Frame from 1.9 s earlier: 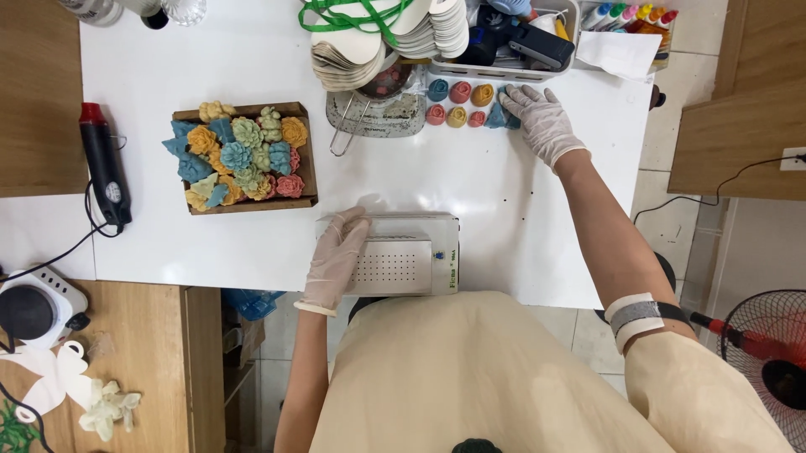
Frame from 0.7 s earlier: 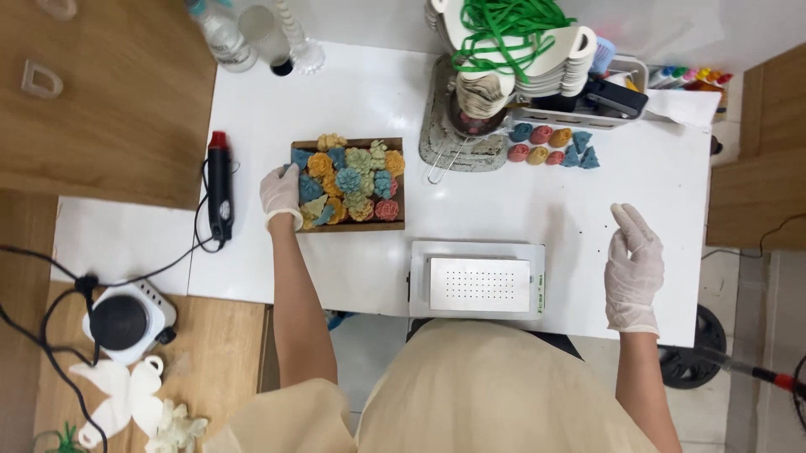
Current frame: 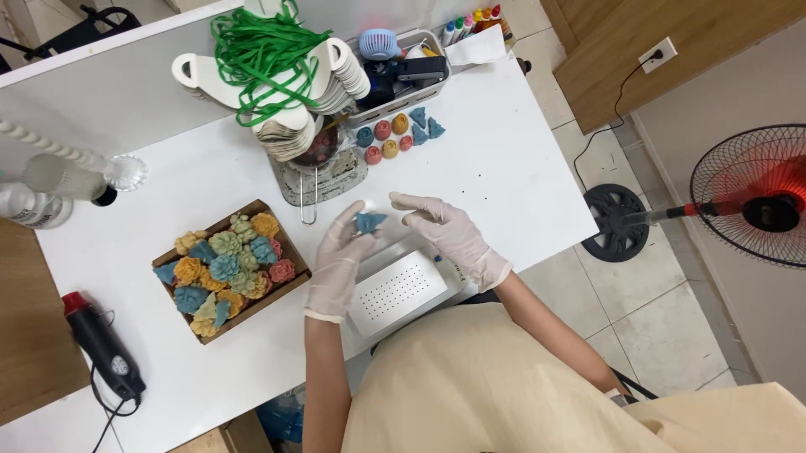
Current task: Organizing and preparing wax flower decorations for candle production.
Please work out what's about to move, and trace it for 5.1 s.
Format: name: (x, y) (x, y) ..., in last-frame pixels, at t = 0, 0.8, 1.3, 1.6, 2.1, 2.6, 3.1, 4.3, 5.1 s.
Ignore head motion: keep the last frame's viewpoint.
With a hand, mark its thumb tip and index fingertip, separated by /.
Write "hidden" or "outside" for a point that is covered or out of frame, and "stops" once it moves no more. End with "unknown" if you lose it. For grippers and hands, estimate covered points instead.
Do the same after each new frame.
blue wax tree: (368, 223) (477, 196) (451, 100) (443, 101) (440, 108) (438, 109) (439, 113) (443, 102) (443, 102)
blue wax tree: (165, 272) (165, 272) (165, 272) (165, 272) (165, 272) (165, 272) (165, 272) (165, 272) (161, 256)
left hand: (368, 237)/(361, 204) (471, 210)/(461, 197) (454, 209)/(435, 198) (455, 218)/(437, 206) (454, 217)/(436, 206) (447, 221)/(429, 210) (434, 233)/(416, 223) (154, 283)/(134, 275) (174, 264)/(152, 250)
right hand: (411, 222)/(397, 199) (485, 220)/(464, 191) (453, 120)/(449, 97) (444, 122)/(443, 95) (447, 127)/(440, 99) (446, 127)/(436, 97) (446, 116)/(440, 101) (429, 186)/(421, 178) (420, 213)/(414, 189)

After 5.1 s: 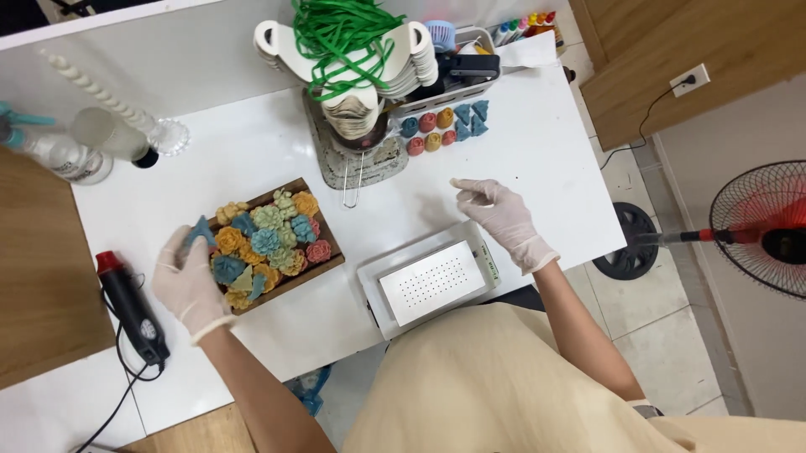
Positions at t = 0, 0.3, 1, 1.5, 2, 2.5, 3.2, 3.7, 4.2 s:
blue wax tree: (199, 233) (399, 208) (494, 189) (489, 118) (485, 115) (489, 115) (497, 113) stops
left hand: (212, 241)/(190, 226) (400, 219)/(392, 206) (498, 198)/(477, 185) (489, 213)/(467, 205) (494, 216)/(473, 205) (494, 221)/(472, 209) (334, 225)/(319, 218) (243, 212)/(213, 226) (260, 212)/(264, 209)
right hand: (460, 208)/(454, 184) (435, 239)/(430, 184) (507, 198)/(493, 166) (497, 130)/(485, 100) (492, 129)/(482, 99) (495, 128)/(487, 101) (515, 153)/(513, 130) (506, 187)/(502, 163) (433, 222)/(422, 192)

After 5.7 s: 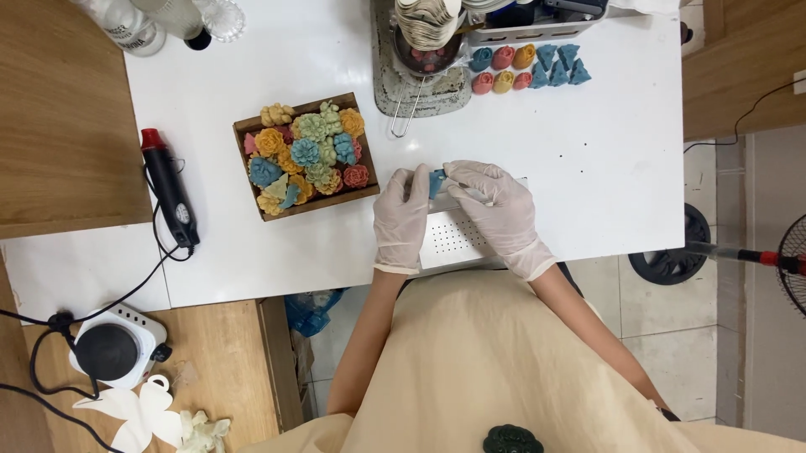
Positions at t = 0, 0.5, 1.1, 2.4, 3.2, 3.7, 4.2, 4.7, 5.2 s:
blue wax tree: (436, 184) (442, 175) (459, 176) (589, 159) (569, 63) (569, 59) (566, 58) (561, 63) (582, 60)
left hand: (425, 171)/(426, 186) (448, 182)/(433, 194) (462, 189)/(443, 179) (602, 130)/(575, 155) (542, 151)/(530, 171) (548, 151)/(532, 171) (539, 158)/(528, 175) (530, 166)/(521, 181) (526, 168)/(521, 180)
right hand: (455, 191)/(453, 171) (457, 180)/(463, 173) (468, 186)/(469, 187) (612, 174)/(607, 132) (577, 74)/(576, 44) (577, 72)/(579, 38) (562, 72)/(567, 41) (557, 73)/(559, 45) (577, 70)/(581, 40)

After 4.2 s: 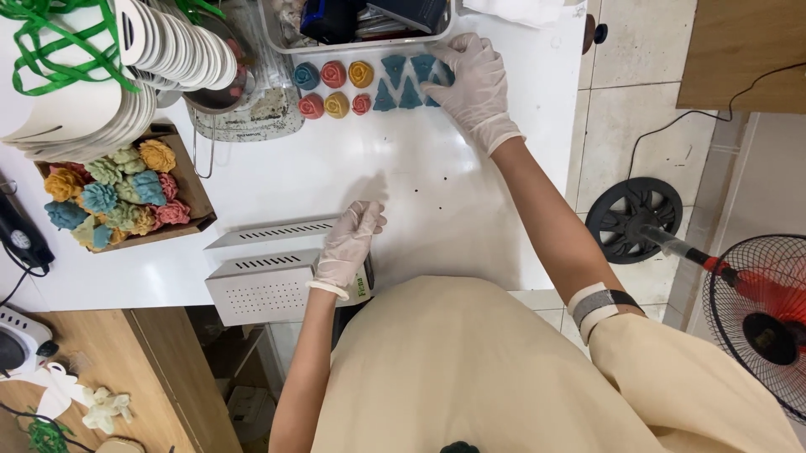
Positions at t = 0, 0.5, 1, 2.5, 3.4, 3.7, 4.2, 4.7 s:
blue wax tree: (445, 68) (445, 71) (459, 74) (458, 59) stops
pale green wax tree: (86, 232) (86, 232) (86, 232) (90, 217) (252, 227) (366, 215) (489, 99) (479, 81)
left hand: (376, 206)/(380, 214) (369, 212)/(375, 219) (356, 218)/(366, 223) (97, 217)/(63, 209) (240, 224)/(241, 208) (359, 207)/(353, 185) (411, 192)/(405, 181) (401, 200)/(393, 190)
right hand: (428, 92)/(432, 52) (428, 89)/(429, 54) (441, 94)/(444, 56) (253, 248)/(241, 227) (254, 281)/(249, 229) (354, 242)/(369, 184) (482, 120)/(488, 75) (471, 100)/(474, 57)

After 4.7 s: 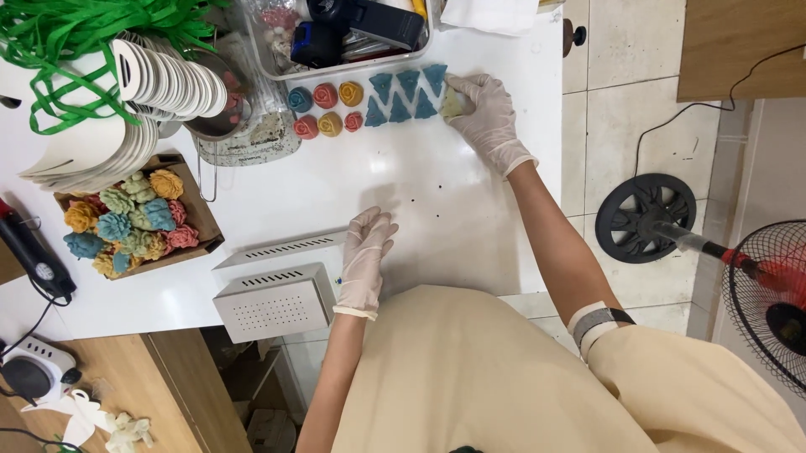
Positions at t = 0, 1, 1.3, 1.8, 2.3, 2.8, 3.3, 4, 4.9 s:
blue wax flower: (82, 244) (82, 244) (82, 244) (82, 244) (100, 228) (30, 292) (187, 299) (189, 291) (182, 276)
left hand: (384, 220)/(378, 210) (347, 262)/(349, 243) (267, 275)/(277, 255) (79, 260)/(37, 251) (124, 233)/(69, 212) (48, 290)/(15, 275) (209, 313)/(193, 267) (42, 262)/(60, 242) (94, 187)/(99, 191)
right hand: (447, 121)/(446, 81) (458, 144)/(471, 100) (443, 185)/(449, 150) (308, 242)/(311, 217) (274, 249)/(276, 224) (232, 258)/(233, 233) (168, 338)/(144, 289) (186, 318)/(177, 276) (177, 304)/(170, 258)

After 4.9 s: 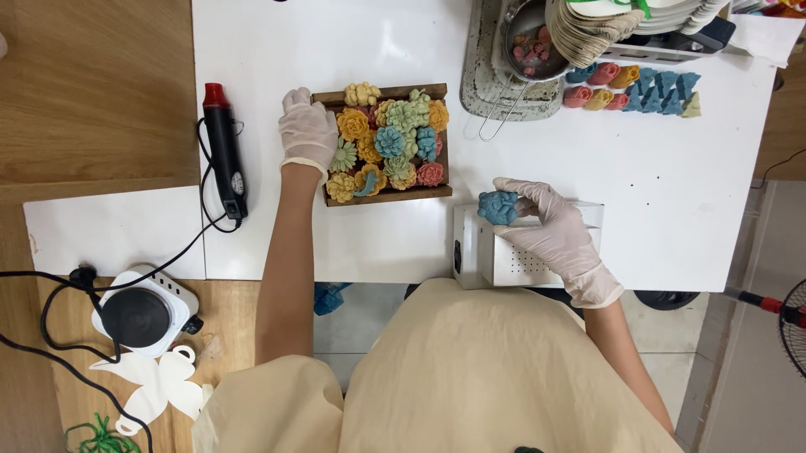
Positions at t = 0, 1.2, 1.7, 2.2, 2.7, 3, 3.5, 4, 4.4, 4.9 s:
blue wax flower: (497, 206) (420, 169) (350, 164) (366, 161) stops
pink wax tree: hidden (303, 115) (301, 171) (328, 166) (529, 217) (636, 214) (713, 219) (710, 88) (690, 85) (689, 87)
left hand: (328, 112)/(319, 119) (302, 115)/(290, 96) (291, 176)/(283, 168) (318, 169)/(302, 151) (512, 206)/(513, 178) (612, 208)/(611, 185) (698, 204)/(683, 185) (647, 210)/(622, 192) (621, 221)/(600, 202) (625, 221)/(603, 203)
right hand: (498, 231)/(501, 185) (421, 193)/(418, 149) (355, 185)/(349, 144) (367, 180)/(359, 134) (533, 235)/(531, 191) (636, 237)/(657, 190) (728, 241)/(718, 196) (696, 109)/(710, 77) (675, 108)/(692, 73) (674, 109)/(690, 72)

